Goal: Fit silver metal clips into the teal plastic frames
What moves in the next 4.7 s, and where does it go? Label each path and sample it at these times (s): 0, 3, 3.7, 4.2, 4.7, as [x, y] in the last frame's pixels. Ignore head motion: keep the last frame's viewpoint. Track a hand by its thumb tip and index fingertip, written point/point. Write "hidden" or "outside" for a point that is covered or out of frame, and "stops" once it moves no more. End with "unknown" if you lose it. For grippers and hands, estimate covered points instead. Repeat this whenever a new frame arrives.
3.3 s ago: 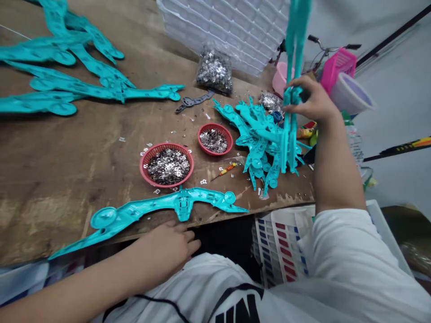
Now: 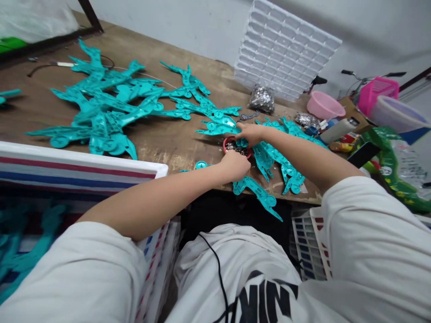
bunch of teal plastic frames: [248, 136] hidden hidden [266, 165] [271, 156]

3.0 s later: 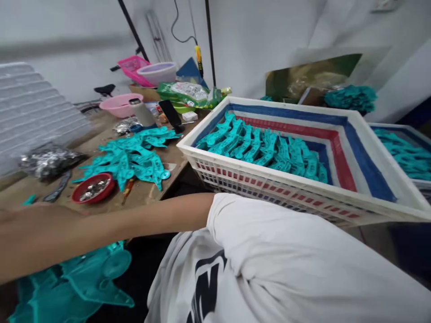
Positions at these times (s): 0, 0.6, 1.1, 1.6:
bunch of teal plastic frames: hidden hidden [7, 258] [6, 243]

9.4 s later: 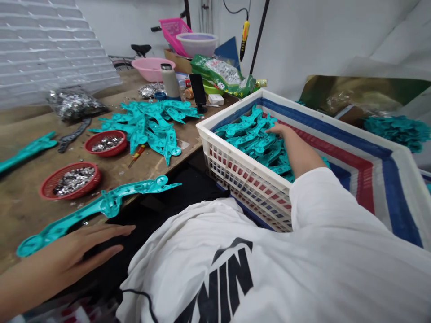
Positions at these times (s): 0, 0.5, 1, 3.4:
small stack of teal plastic frames: [152, 130] [152, 130] [152, 130] [156, 106]
left hand: [125, 244]/[133, 232] [141, 244]/[155, 240] [144, 243]/[149, 236] unknown
right hand: [257, 132]/[268, 124] [272, 59]/[269, 60] [174, 134]/[162, 123] [173, 107]/[166, 112]

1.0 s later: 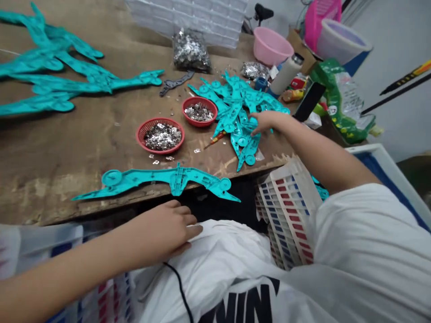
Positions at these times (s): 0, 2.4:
small stack of teal plastic frames: [241, 121] [254, 95]
right hand: [254, 136]/[249, 117] [267, 105]/[255, 104]

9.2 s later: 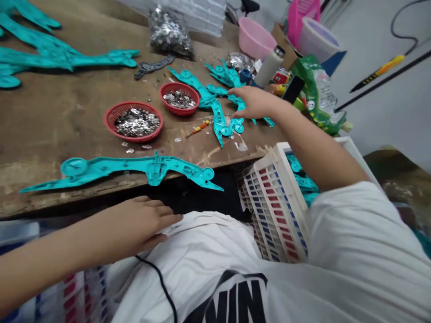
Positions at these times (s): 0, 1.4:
small stack of teal plastic frames: [239, 94] [244, 82]
right hand: [230, 120]/[225, 96] [242, 96]/[238, 83]

